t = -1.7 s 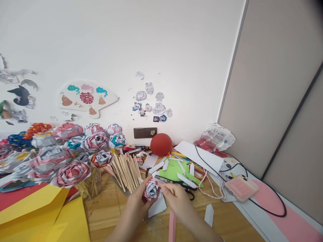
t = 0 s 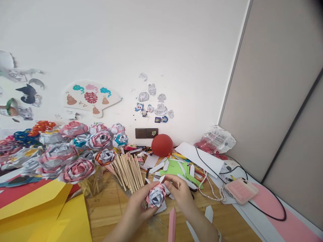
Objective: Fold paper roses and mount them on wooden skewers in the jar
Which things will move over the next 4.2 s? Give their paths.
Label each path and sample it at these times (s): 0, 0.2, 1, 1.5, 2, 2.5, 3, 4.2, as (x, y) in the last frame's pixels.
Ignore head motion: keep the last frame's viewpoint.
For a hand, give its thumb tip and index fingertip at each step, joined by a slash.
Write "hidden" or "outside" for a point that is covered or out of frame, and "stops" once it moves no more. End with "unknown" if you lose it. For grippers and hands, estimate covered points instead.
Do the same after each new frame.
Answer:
pink and white paper rose: (156, 196) (159, 197) (158, 205) (157, 205) (157, 209) (159, 222) (164, 223) (163, 187)
left hand: (155, 203)/(159, 184) (156, 207)/(162, 186) (157, 195)/(161, 193) (156, 198)/(157, 200) (157, 202)/(155, 203) (158, 207)/(153, 207) (161, 211)/(155, 211) (159, 202)/(153, 177)
right hand: (165, 181)/(162, 178) (164, 182)/(163, 181) (161, 194)/(157, 191) (160, 197)/(155, 197) (159, 199)/(155, 198) (158, 206)/(160, 205) (161, 210)/(160, 208) (170, 177)/(172, 181)

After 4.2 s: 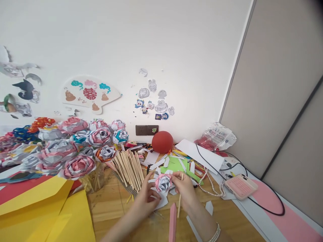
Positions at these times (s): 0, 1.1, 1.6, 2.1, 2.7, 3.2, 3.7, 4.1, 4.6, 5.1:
pink and white paper rose: (164, 183) (158, 198) (159, 200) (155, 193) (152, 189) (150, 188) (153, 192) (153, 194) (152, 192) (149, 189)
wooden skewer: (179, 204) (174, 182) (173, 184) (170, 187) (175, 196) (171, 185) (171, 190) (171, 191) (169, 196) (166, 202)
left hand: (160, 197)/(153, 173) (158, 202)/(162, 188) (159, 205)/(164, 190) (156, 199)/(158, 182) (159, 197)/(155, 181) (159, 193)/(154, 179) (159, 195)/(154, 180) (157, 199)/(157, 183) (156, 196)/(155, 182) (153, 194)/(153, 177)
right hand: (170, 174)/(172, 177) (163, 185)/(164, 187) (166, 189)/(164, 192) (167, 185)/(158, 183) (164, 186)/(158, 184) (164, 183)/(164, 184) (164, 188)/(168, 197) (165, 191)/(175, 194) (165, 189)/(159, 191) (162, 195)/(156, 177)

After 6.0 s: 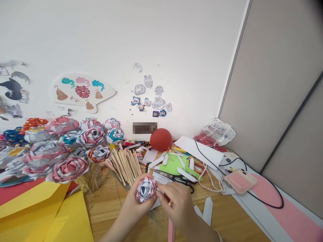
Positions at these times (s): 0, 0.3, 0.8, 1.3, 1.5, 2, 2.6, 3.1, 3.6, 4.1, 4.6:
pink and white paper rose: (146, 190) (146, 191) (145, 193) (146, 192) (151, 197) (158, 199) (161, 217) (162, 221) (161, 219) (155, 187) (151, 193)
wooden skewer: (166, 198) (169, 203) (165, 204) (171, 196) (162, 175) hidden hidden hidden hidden hidden (181, 206)
left hand: (156, 193)/(152, 180) (155, 195)/(152, 181) (151, 197)/(151, 184) (153, 198)/(152, 184) (157, 205)/(157, 185) (165, 223)/(152, 171) (162, 199)/(156, 199) (159, 205)/(154, 205) (158, 201)/(156, 205) (161, 198)/(150, 173) (156, 196)/(152, 181)
right hand: (160, 191)/(156, 188) (159, 191)/(157, 194) (159, 200)/(154, 195) (165, 189)/(157, 188) (166, 179)/(161, 176) (163, 180)/(164, 179) (160, 198)/(159, 196) (159, 205)/(159, 202) (162, 202)/(161, 201) (162, 178)/(166, 177) (159, 187)/(160, 188)

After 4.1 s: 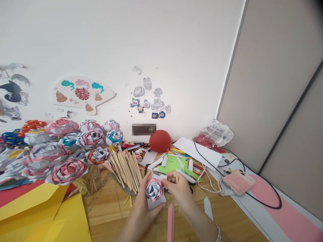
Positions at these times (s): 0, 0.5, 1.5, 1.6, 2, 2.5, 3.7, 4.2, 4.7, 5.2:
pink and white paper rose: (154, 189) (151, 195) (149, 196) (147, 197) (152, 199) (154, 200) (157, 203) (157, 200) (155, 198) (154, 197)
wooden skewer: hidden (180, 208) (172, 187) (171, 188) hidden hidden (169, 188) stops
left hand: (161, 200)/(150, 174) (156, 198)/(152, 183) (156, 200)/(155, 187) (155, 201)/(155, 188) (154, 203)/(159, 188) (155, 203)/(161, 184) (152, 209)/(163, 186) (155, 204)/(162, 191) (155, 201)/(160, 188) (156, 200)/(159, 186)
right hand: (161, 180)/(165, 179) (158, 189)/(159, 190) (157, 194)/(155, 191) (156, 192)/(156, 190) (158, 185)/(160, 185) (161, 184)/(164, 187) (163, 192)/(164, 193) (162, 189)/(159, 192) (162, 189)/(158, 186) (161, 188)/(157, 188)

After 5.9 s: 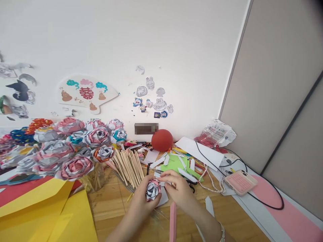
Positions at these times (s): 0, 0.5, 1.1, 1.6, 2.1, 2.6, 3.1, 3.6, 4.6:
pink and white paper rose: (153, 190) (153, 188) (151, 188) (149, 191) (148, 190) (142, 183) (147, 188) (150, 191) (151, 192)
wooden skewer: (171, 186) (166, 182) (167, 187) (168, 191) (170, 192) (166, 186) (166, 188) (167, 194) (167, 185)
left hand: (157, 193)/(157, 180) (161, 199)/(158, 178) (161, 191)/(155, 177) (160, 193)/(156, 183) (158, 192)/(156, 181) (151, 184)/(148, 177) (155, 189)/(152, 179) (158, 193)/(157, 181) (156, 194)/(157, 182)
right hand: (166, 186)/(156, 181) (160, 186)/(157, 181) (161, 187)/(157, 182) (159, 192)/(156, 188) (160, 188)/(158, 189) (163, 190)/(159, 181) (163, 184)/(157, 183) (163, 190)/(157, 193) (166, 185)/(160, 177)

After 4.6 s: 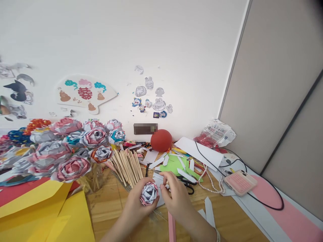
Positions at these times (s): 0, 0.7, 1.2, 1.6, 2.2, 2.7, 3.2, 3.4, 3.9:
pink and white paper rose: (149, 194) (151, 193) (152, 194) (153, 196) stops
left hand: (155, 195)/(155, 183) (153, 197)/(155, 184) (152, 199)/(157, 185) (152, 201)/(157, 187) (152, 204)/(158, 190) (151, 201)/(157, 187) stops
right hand: (165, 186)/(158, 178) (163, 183)/(157, 183) (160, 185)/(156, 187) (162, 188)/(157, 190) (160, 185)/(162, 190) (162, 186)/(161, 185) (162, 186)/(159, 189) stops

